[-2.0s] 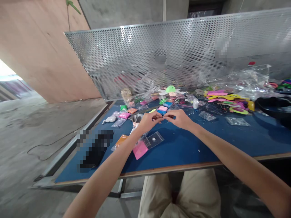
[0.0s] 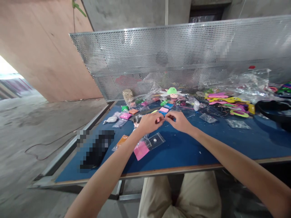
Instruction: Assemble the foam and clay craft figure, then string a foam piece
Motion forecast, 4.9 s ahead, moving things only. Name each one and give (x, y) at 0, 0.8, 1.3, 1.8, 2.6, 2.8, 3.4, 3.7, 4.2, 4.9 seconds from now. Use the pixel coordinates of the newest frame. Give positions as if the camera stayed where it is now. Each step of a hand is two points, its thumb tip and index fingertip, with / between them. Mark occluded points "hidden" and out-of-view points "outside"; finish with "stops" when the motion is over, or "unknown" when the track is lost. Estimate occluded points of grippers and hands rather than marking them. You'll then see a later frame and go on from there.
left hand: (164, 121)/(163, 121) (163, 120)/(164, 121) (162, 120)/(161, 120) (162, 121)/(161, 121) (162, 123)/(163, 123) (162, 123)/(163, 123) (161, 125)/(162, 126) (162, 126)/(161, 127) (163, 123)/(163, 124) (162, 119)/(162, 119)
right hand: (166, 118)/(166, 120) (167, 118)/(166, 120) (166, 119)/(165, 120) (166, 118)/(165, 120) (165, 121)/(165, 122) (165, 121)/(165, 122) (166, 124)/(165, 125) (166, 124)/(165, 126) (166, 122)/(166, 123) (167, 117)/(167, 118)

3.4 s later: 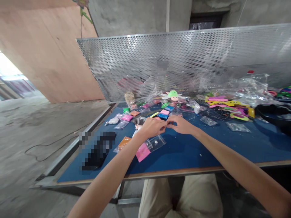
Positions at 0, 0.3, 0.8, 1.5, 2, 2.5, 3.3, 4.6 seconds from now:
left hand: (163, 127)/(163, 128) (163, 128)/(163, 129) (164, 125)/(164, 126) (163, 121)/(164, 122) (163, 120)/(166, 118) (163, 120)/(165, 119) (164, 120)/(166, 118) (166, 119)/(165, 121)
right hand: (168, 126)/(166, 127) (168, 127)/(166, 128) (168, 124)/(167, 125) (169, 119)/(168, 120) (169, 120)/(168, 121) (169, 120)/(167, 122) (167, 120)/(165, 118) (168, 120)/(165, 120)

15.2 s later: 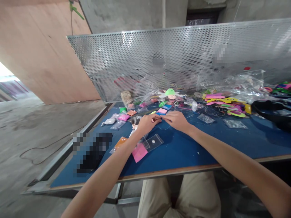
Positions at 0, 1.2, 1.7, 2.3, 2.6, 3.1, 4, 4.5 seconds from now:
left hand: (160, 121)/(161, 119) (162, 120)/(162, 121) (160, 120)/(160, 120) (160, 121)/(160, 121) (159, 122)/(158, 123) (160, 123)/(159, 125) (163, 120)/(163, 120) (161, 116)/(162, 113)
right hand: (164, 119)/(160, 118) (165, 119)/(160, 118) (164, 118)/(161, 118) (164, 119)/(162, 119) (164, 120)/(162, 120) (164, 121)/(163, 122) (166, 117)/(164, 117) (167, 114)/(165, 114)

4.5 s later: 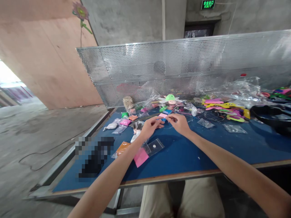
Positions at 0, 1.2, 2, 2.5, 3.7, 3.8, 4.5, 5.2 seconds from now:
left hand: (162, 121)/(163, 118) (165, 124)/(166, 126) stops
right hand: (168, 119)/(166, 119) (169, 117)/(169, 120) (167, 121)/(165, 122) (167, 123)/(165, 124) stops

